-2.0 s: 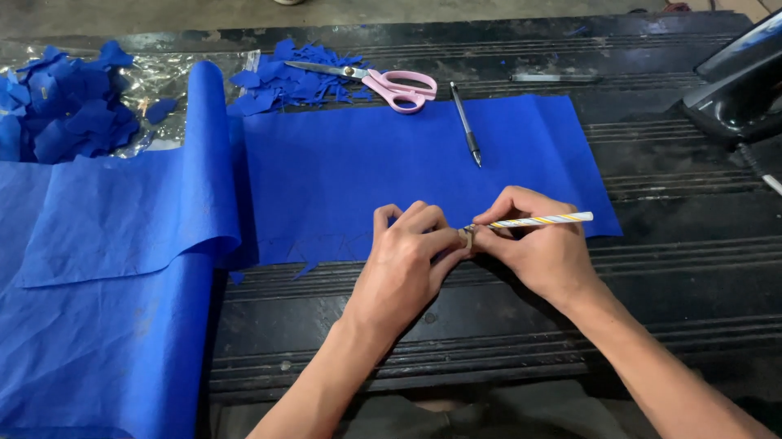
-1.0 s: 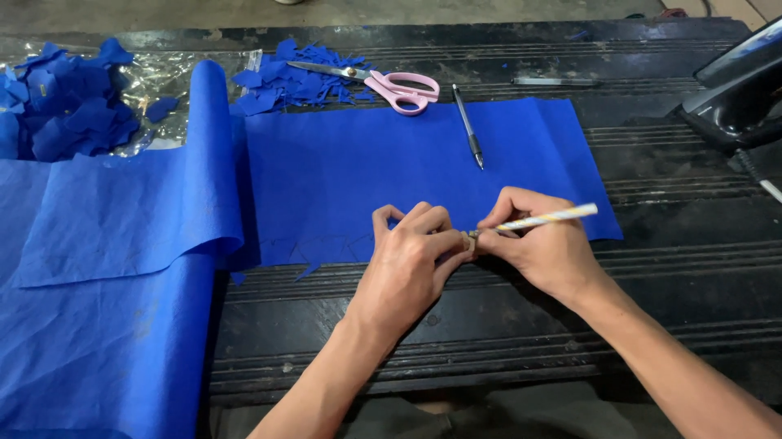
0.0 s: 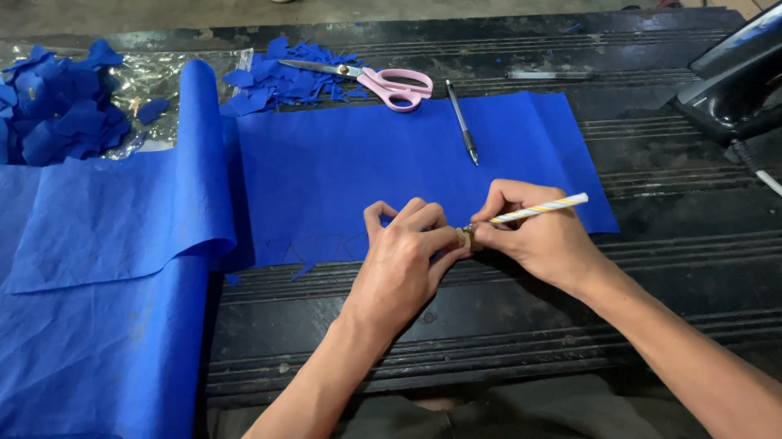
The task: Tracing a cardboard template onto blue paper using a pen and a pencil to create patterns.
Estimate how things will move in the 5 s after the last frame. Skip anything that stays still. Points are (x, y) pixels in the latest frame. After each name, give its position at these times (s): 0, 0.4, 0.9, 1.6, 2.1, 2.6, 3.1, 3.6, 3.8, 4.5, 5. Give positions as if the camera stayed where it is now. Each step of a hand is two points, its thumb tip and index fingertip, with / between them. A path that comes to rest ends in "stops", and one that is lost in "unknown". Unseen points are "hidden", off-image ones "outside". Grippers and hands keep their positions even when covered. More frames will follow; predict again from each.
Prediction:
yellow and white striped pen: (528, 212) (530, 213) (529, 214) (508, 180) (510, 181) (512, 181) (510, 184) (538, 153) (548, 208) (533, 235) (609, 201)
left hand: (467, 250)/(451, 254) (466, 251)/(453, 252) (464, 248)/(450, 254) (465, 247)/(449, 252) (467, 250)/(449, 256) (467, 249)/(448, 254) (468, 246)/(462, 258) (469, 248)/(463, 251) (469, 247)/(464, 251) (470, 244)/(468, 241) (472, 244)/(472, 242)
right hand: (463, 226)/(481, 221) (466, 226)/(482, 221) (461, 224)/(481, 221) (458, 225)/(477, 221) (460, 226)/(475, 222) (464, 228)/(477, 226) (465, 223)/(479, 220) (480, 174)/(483, 177) (496, 207)/(486, 203) (482, 247)/(481, 220) (598, 160)/(564, 195)

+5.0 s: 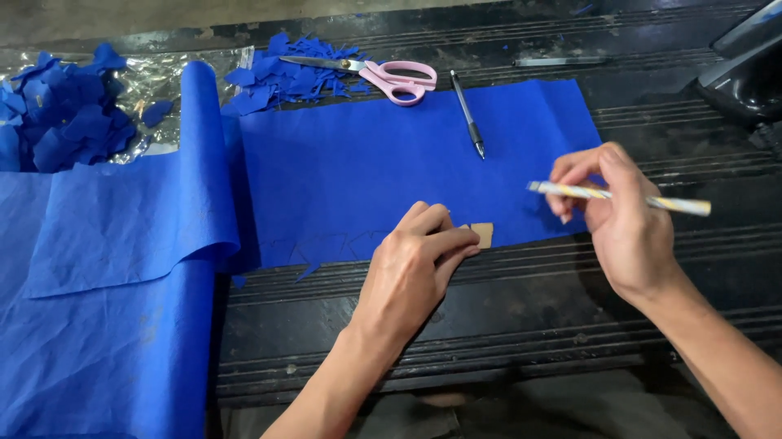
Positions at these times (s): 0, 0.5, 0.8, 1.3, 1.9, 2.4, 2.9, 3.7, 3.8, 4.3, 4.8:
yellow and white striped pen: (618, 198) (560, 184) (535, 186) (539, 190) (533, 190) (533, 187) (547, 176) (549, 178) (549, 179) (550, 182) (607, 181)
small brown cardboard template: (479, 235) (476, 237) (476, 238) (475, 240) (476, 238) (475, 239) (476, 238) (476, 238) (477, 238) (478, 238) (457, 240)
left hand: (475, 244)/(475, 241) (473, 246)/(473, 246) (474, 244)/(476, 247) (474, 245)/(473, 250) (474, 243)/(474, 252) (473, 243)/(473, 250) (472, 245)/(475, 251) (472, 246)/(473, 250) (473, 246)/(472, 250) (473, 246)/(474, 250) (452, 251)/(445, 260)
right hand: (606, 154)/(571, 192) (495, 216)/(499, 206) (485, 226)/(484, 206) (486, 229)/(487, 212) (481, 228)/(481, 213) (482, 225)/(487, 210) (494, 218)/(495, 203) (495, 224)/(496, 208) (492, 220)/(494, 204) (501, 226)/(508, 212) (532, 178)/(545, 176)

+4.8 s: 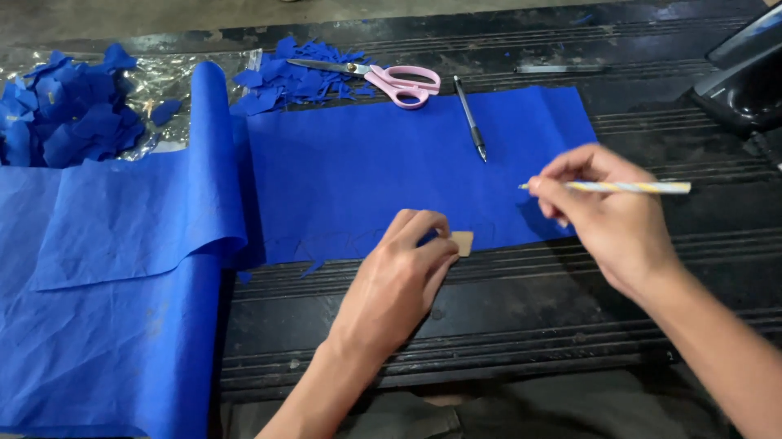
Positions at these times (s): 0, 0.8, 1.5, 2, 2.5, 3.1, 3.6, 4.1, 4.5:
yellow and white striped pen: (605, 187) (609, 216) (555, 232) (555, 230) (564, 177) (509, 180) (496, 188) (501, 184) (499, 182)
small brown cardboard template: (458, 243) (478, 234) (481, 232) (481, 233) (479, 236) stops
left hand: (454, 253)/(447, 261) (475, 241)/(474, 238) (479, 239)/(481, 239) (485, 239)/(475, 243) (485, 274)/(475, 246) (480, 285)/(472, 241) (476, 283)/(474, 238) (468, 277)/(473, 239) (468, 277)/(473, 239)
right hand: (532, 183)/(545, 181) (546, 198)/(550, 194) (491, 230)/(494, 201) (490, 230)/(494, 210) (544, 141)/(490, 133) (465, 217)/(468, 208) (455, 230)/(466, 223) (466, 223)/(478, 215) (467, 222)/(477, 215)

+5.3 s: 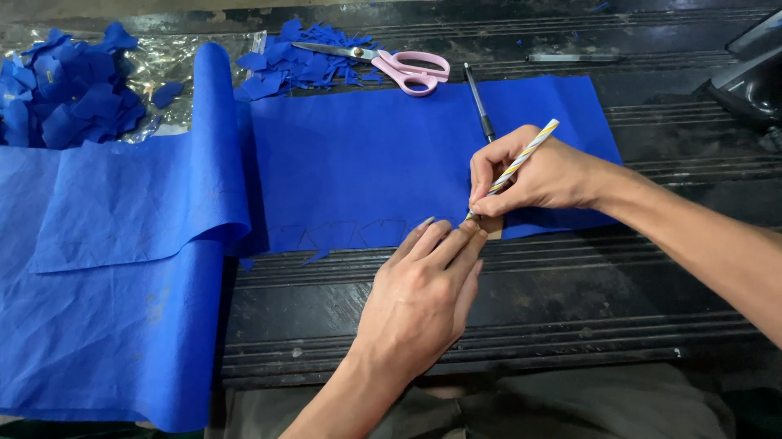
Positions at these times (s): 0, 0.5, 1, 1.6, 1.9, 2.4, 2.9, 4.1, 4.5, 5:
yellow and white striped pen: (513, 169) (513, 172) (519, 166) (513, 171) (521, 166) (515, 170) (525, 165) (534, 281) (518, 262) (513, 269)
left hand: (479, 264)/(485, 229) (481, 262)/(487, 225) (479, 262)/(487, 228) (478, 259)/(486, 228) (484, 250)/(481, 241) (479, 243)/(485, 239) (481, 243)/(484, 238) (488, 233)/(481, 204) (479, 223)/(482, 202) (480, 230)/(481, 202)
right hand: (474, 211)/(488, 203) (474, 213)/(486, 205) (483, 207)/(499, 196) (473, 213)/(485, 207) (482, 211)/(478, 198) (476, 220)/(474, 206) (486, 208)/(487, 198) (488, 248)/(499, 259) (480, 241)/(487, 248) (475, 247)/(483, 251)

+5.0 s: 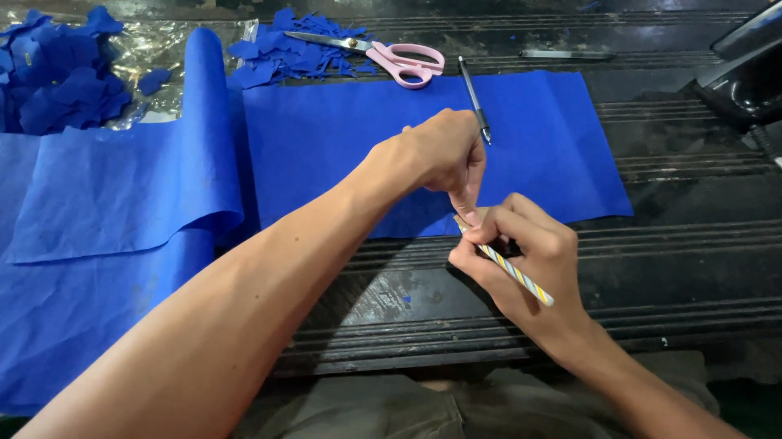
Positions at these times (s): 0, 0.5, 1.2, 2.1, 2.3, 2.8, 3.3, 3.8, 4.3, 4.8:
yellow and white striped pen: (505, 263) (503, 262) (504, 254) (505, 264) (506, 271) (508, 262) (515, 268) (522, 263) (502, 281) (502, 269)
right hand: (466, 242)/(475, 246) (464, 241)/(474, 247) (463, 234)/(477, 241) (466, 237)/(481, 250) (469, 244)/(482, 251) (466, 241)/(480, 245) (475, 243)/(487, 252) (479, 237)/(492, 248) (465, 244)/(464, 225) (465, 237)/(474, 246)

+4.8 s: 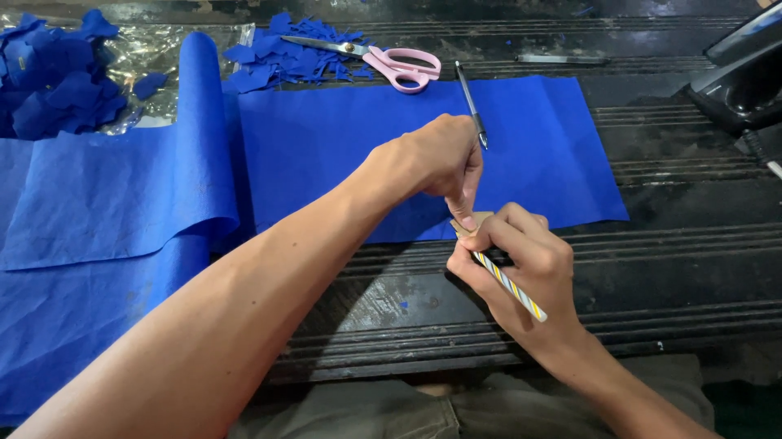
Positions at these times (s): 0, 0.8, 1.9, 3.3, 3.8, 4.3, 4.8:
yellow and white striped pen: (500, 276) (500, 271) (497, 271) (510, 279) (596, 238) (579, 214) (537, 217)
small brown cardboard template: (473, 223) (472, 223) (472, 224) (474, 225) (450, 205) (448, 197) (436, 187)
left hand: (465, 232)/(464, 204) (466, 233)/(462, 204) (461, 231)/(463, 203) (468, 231)/(471, 204) (386, 189)/(413, 194) (454, 207)/(452, 189) (440, 197)/(439, 175)
right hand: (463, 244)/(472, 252) (460, 239)/(473, 250) (459, 239)/(470, 250) (474, 249)/(486, 259) (544, 207)/(552, 198) (512, 223)/(517, 216) (473, 213)/(481, 212)

